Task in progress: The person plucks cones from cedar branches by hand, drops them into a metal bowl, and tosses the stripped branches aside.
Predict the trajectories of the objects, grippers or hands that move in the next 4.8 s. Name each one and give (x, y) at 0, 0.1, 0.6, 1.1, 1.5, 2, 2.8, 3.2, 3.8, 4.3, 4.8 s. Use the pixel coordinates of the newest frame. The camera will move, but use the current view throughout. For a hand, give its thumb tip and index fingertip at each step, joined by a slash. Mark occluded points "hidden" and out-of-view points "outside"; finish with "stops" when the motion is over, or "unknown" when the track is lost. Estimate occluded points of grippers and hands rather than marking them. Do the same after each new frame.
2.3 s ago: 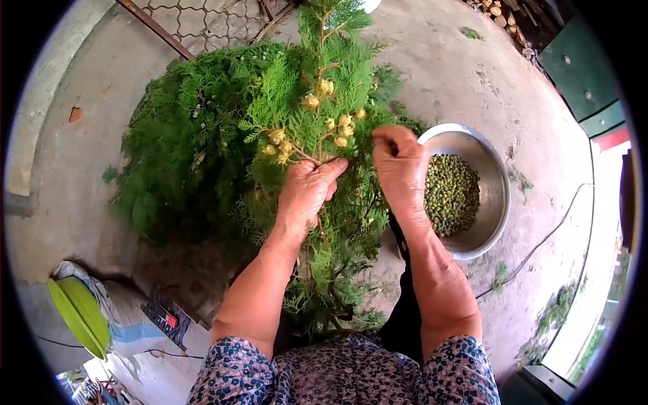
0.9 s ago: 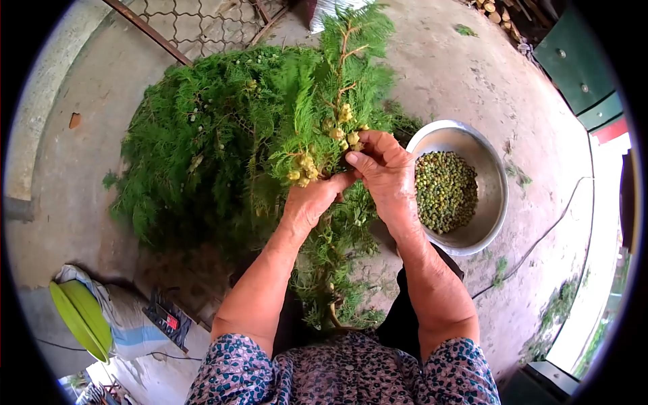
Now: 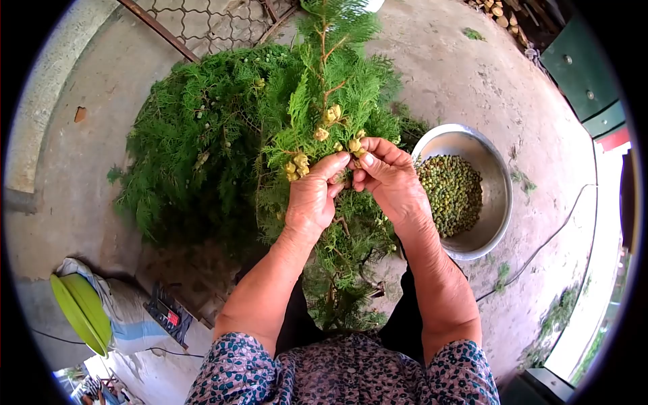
green cedar branch with cones: (326, 147) (324, 147) (333, 149) (329, 149) (336, 151) (338, 152) (327, 145) (337, 150) (326, 144) (337, 149) (348, 154)
left hand: (340, 155)/(340, 152) (337, 152)/(334, 154) (347, 162)/(343, 156) (343, 159)/(344, 162) (351, 160)/(344, 161) (354, 167)/(346, 158) (337, 152)/(339, 156) (346, 159)/(348, 161) (336, 154)/(334, 155) (351, 160)/(350, 165) (361, 175)/(355, 174)
right hand: (366, 154)/(359, 146) (369, 150)/(364, 143) (371, 138)/(368, 143) (400, 128)/(397, 129) (353, 152)/(359, 149) (357, 160)/(352, 147) (386, 139)/(381, 145) (366, 149)/(366, 155) (362, 154)/(357, 155) (414, 135)/(407, 138) (352, 170)/(353, 150)

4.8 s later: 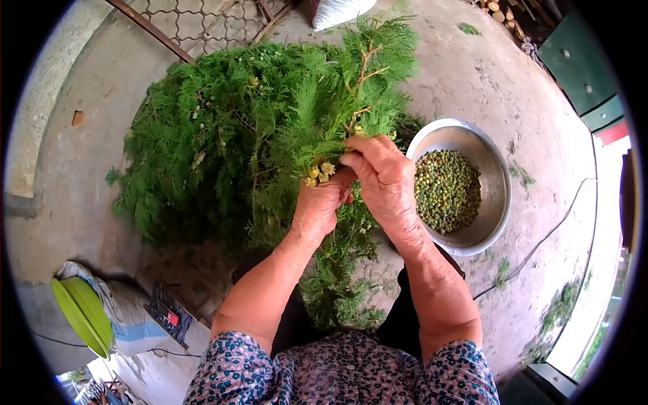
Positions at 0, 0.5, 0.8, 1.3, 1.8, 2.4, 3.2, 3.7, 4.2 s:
green cedar branch with cones: (339, 150) (368, 178) (402, 206) (392, 249) (337, 256) (329, 260) (332, 257) (334, 252) (335, 257)
left hand: (353, 171)/(347, 170) (372, 195)/(374, 194) (403, 225)/(402, 224) (393, 275)/(394, 271) (347, 288)/(343, 277) (341, 286)/(345, 281) (344, 280)/(344, 275) (345, 279)/(345, 271) (353, 276)/(344, 275)
right hand: (343, 166)/(343, 146) (488, 165)/(491, 158) (510, 188)/(516, 177) (405, 266)/(417, 265) (355, 297)/(358, 289) (404, 279)/(405, 279) (351, 275)/(354, 267) (348, 276)/(354, 267) (419, 261)/(417, 255)

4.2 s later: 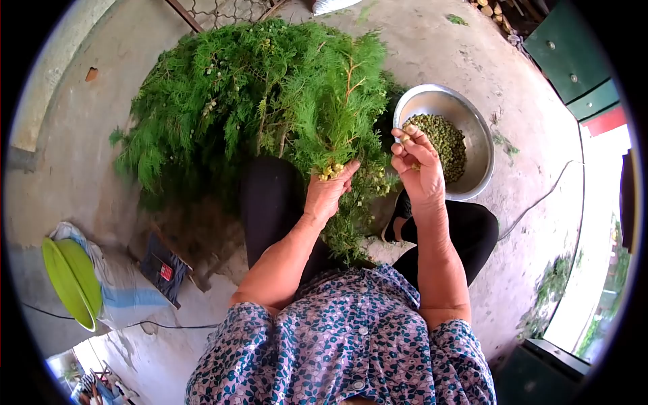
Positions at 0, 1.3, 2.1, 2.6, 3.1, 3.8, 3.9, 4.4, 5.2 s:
green cedar branch with cones: (342, 147) (353, 148) (360, 148) (372, 143) (364, 147) stops
left hand: (358, 164)/(350, 165) (366, 167)/(361, 167) (364, 177)/(367, 169) (369, 178)/(366, 163) (365, 179)/(362, 168) (360, 186)/(363, 163) stops
right hand: (413, 133)/(410, 130) (463, 141)/(459, 136) (388, 166)/(387, 162) (378, 160)/(375, 152) (374, 158)/(376, 147) (378, 171)/(371, 162) (380, 172)/(372, 160) (380, 168)/(380, 163) (371, 168)/(371, 161)

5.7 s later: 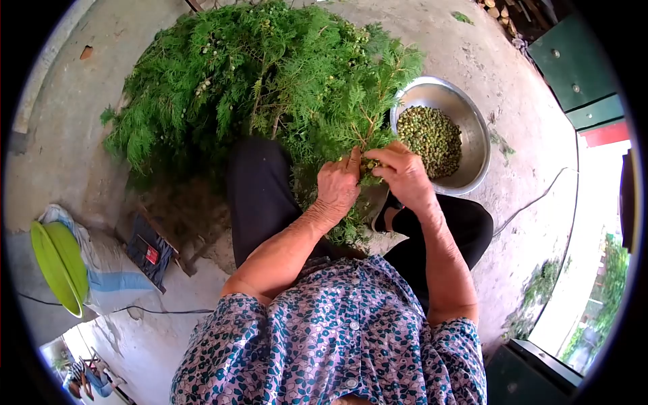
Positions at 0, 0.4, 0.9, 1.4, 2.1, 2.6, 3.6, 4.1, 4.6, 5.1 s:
left hand: (351, 174)/(355, 147) (356, 169)/(355, 149) (365, 173)/(366, 165) (366, 166)/(367, 159) (361, 174)/(362, 161) (367, 162)/(365, 161) (370, 163)/(371, 166) (371, 163)/(372, 164) (369, 156)/(365, 159) (365, 158)/(364, 162)
right hand: (376, 170)/(371, 157) (417, 141)/(414, 140) (375, 166)/(374, 153) (374, 165)/(374, 153) (370, 166)/(369, 151) (392, 159)/(390, 160) (465, 137)/(463, 140) (374, 163)/(380, 150) (390, 152)/(391, 145) (396, 149)/(391, 145)

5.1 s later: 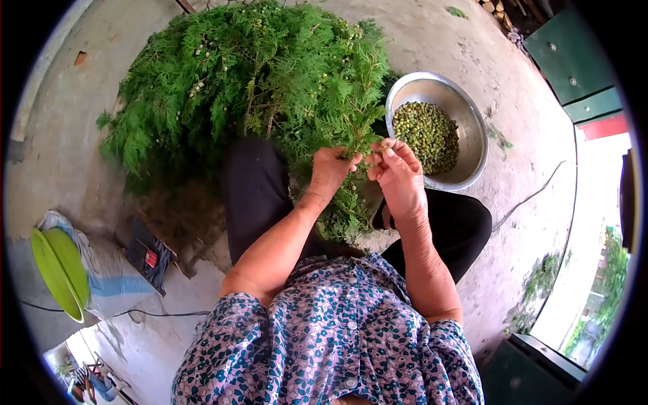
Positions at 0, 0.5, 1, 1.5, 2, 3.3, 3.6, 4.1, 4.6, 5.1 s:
green cedar branch with cones: (351, 132) (351, 131) (358, 129) (355, 132) (324, 129) (327, 138) (333, 132) stops
left hand: (359, 155)/(359, 160) (351, 161)/(354, 157) (350, 165)/(357, 160) (345, 150)/(348, 155) (298, 121)/(311, 125) (303, 129)/(272, 116) (349, 170)/(351, 162) (350, 171)/(350, 167) (351, 162)/(357, 160) (350, 167)/(356, 172)
right hand: (390, 146)/(385, 142) (355, 163)/(353, 151) (369, 169)/(359, 156) (443, 140)/(434, 135) (431, 150)/(426, 144) (366, 175)/(372, 189) (366, 174)/(372, 190) (361, 174)/(366, 191) (358, 180)/(360, 181) (355, 161)/(362, 153)

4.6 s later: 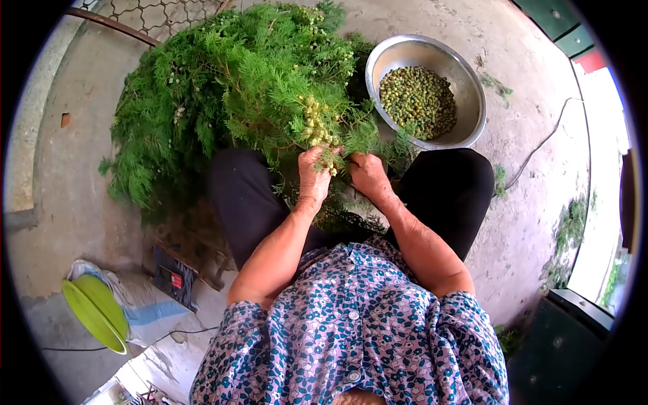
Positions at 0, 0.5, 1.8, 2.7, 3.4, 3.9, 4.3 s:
left hand: (329, 148)/(336, 143) (331, 152)/(339, 156) (338, 145)/(337, 144) (340, 149)/(337, 150) (339, 152)/(338, 152) (339, 151)/(334, 156) (337, 154)/(333, 158)
right hand: (345, 163)/(348, 163) (333, 146)/(339, 135) (356, 143)/(350, 137) (347, 149)/(345, 146) (343, 149)/(341, 146) (347, 151)/(346, 148) (357, 144)/(354, 148)

